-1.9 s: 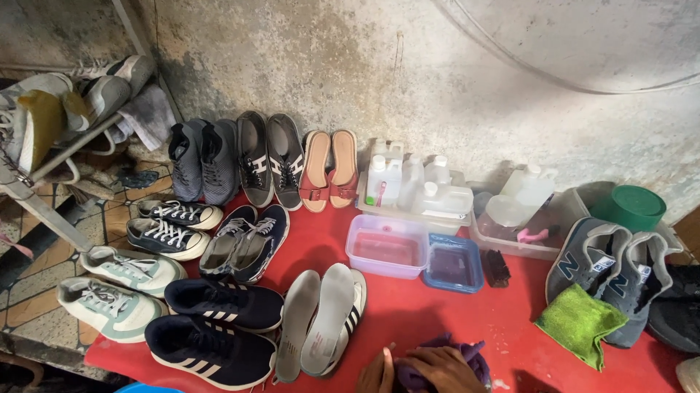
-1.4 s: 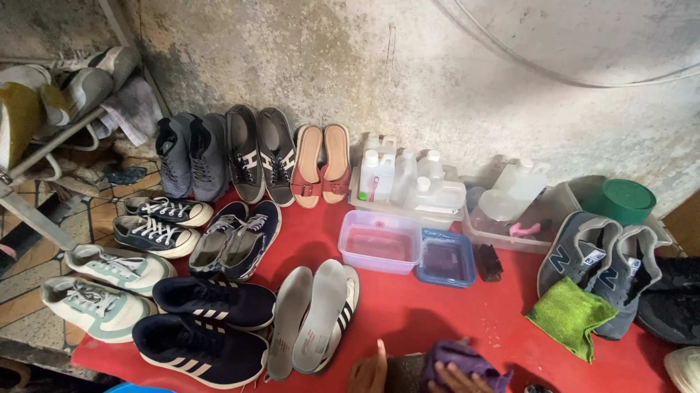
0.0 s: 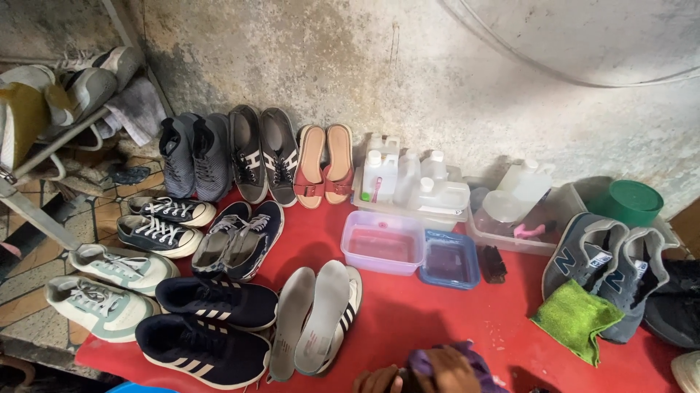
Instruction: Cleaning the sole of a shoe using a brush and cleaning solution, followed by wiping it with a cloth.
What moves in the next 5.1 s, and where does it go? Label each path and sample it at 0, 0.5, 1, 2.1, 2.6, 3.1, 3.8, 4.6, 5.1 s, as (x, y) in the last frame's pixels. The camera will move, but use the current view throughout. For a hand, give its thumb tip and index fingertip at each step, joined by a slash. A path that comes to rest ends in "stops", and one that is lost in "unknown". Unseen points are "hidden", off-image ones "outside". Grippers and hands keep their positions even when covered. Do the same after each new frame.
purple cloth: (454, 366) (448, 361) (429, 368) (466, 369) (432, 382) (466, 375) (433, 374) (445, 375) (467, 370)
shoe with a dark brown sole: (421, 383) (418, 381) (440, 380) (432, 376) stops
left hand: (399, 382)/(399, 375) (391, 384)/(388, 358) (394, 384)/(388, 357) (390, 366)/(386, 342) (391, 360)/(387, 338) (390, 355)/(387, 338) (389, 367)/(390, 341) (391, 365)/(390, 341) (393, 373)/(394, 339)
right hand: (418, 373)/(420, 352) (419, 359)/(424, 343) (408, 387)/(397, 371) (463, 392)/(452, 359) (426, 372)/(431, 362) (453, 387)/(455, 380) (416, 383)/(410, 360) (431, 392)/(419, 370) (435, 392)/(442, 357)

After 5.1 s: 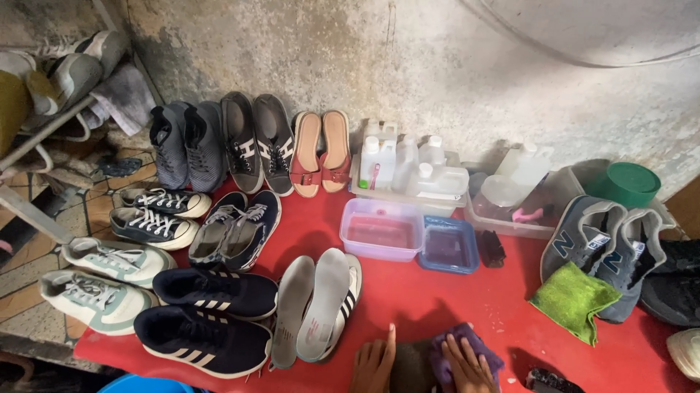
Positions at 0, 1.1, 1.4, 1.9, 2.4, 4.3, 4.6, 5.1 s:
purple cloth: (464, 355) (470, 353) (468, 342) (469, 341) (471, 340) (425, 352) (460, 351) (432, 358)
left hand: (391, 361)/(392, 328) (379, 347)/(395, 331) (394, 358)/(400, 345) (385, 350)/(399, 338) (385, 349)/(392, 338) (384, 351)/(387, 338) (384, 359)/(383, 339) unknown
right hand: (433, 378)/(439, 343) (444, 359)/(461, 337) (476, 331)/(470, 335) unknown

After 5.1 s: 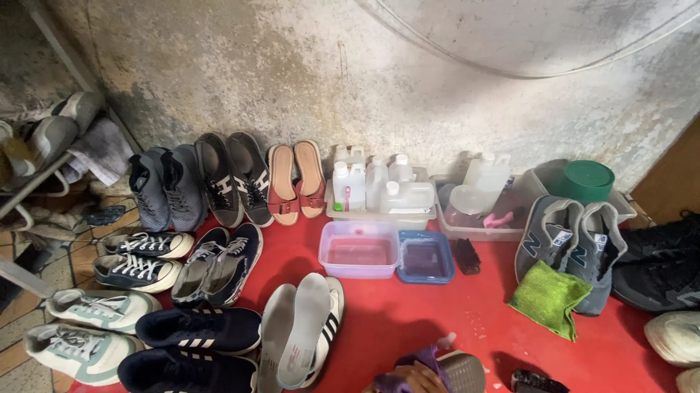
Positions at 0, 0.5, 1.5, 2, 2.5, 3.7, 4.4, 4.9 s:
purple cloth: (416, 371) (454, 367) (427, 369) (444, 352) (442, 366) (412, 365) outside outside
shoe with a dark brown sole: (423, 378) (428, 383) (418, 368) (410, 373) (407, 378) (408, 374) stops
right hand: (417, 382)/(402, 369) (427, 374)/(427, 355) (407, 383)/(409, 357) (420, 364)/(427, 333) outside/(424, 356) (388, 376)/(387, 345) outside/(418, 383) outside/(390, 389)

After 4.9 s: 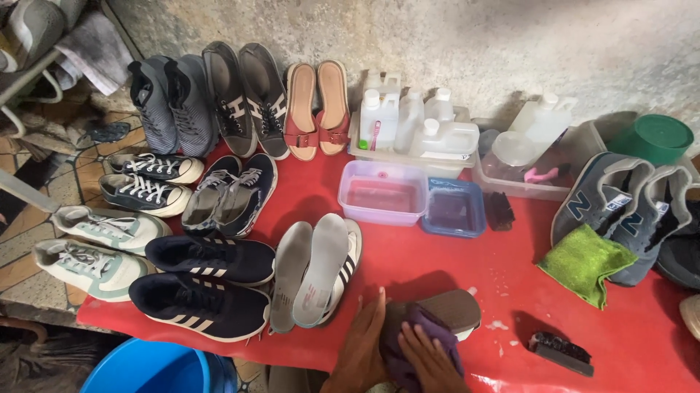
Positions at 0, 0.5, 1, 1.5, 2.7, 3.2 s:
purple cloth: (422, 343) (439, 322) (460, 306) (435, 329) (440, 313) (452, 315)
left hand: (400, 352)/(380, 292) (416, 364)/(382, 293) (419, 363)/(385, 294) (410, 362)/(384, 293) (416, 362)/(381, 293) (422, 359)/(392, 304)
right hand: (423, 360)/(404, 334) (424, 344)/(417, 313) (439, 311)/(447, 284) (429, 341)/(423, 314) (412, 322)/(411, 298) (426, 313)/(426, 295)

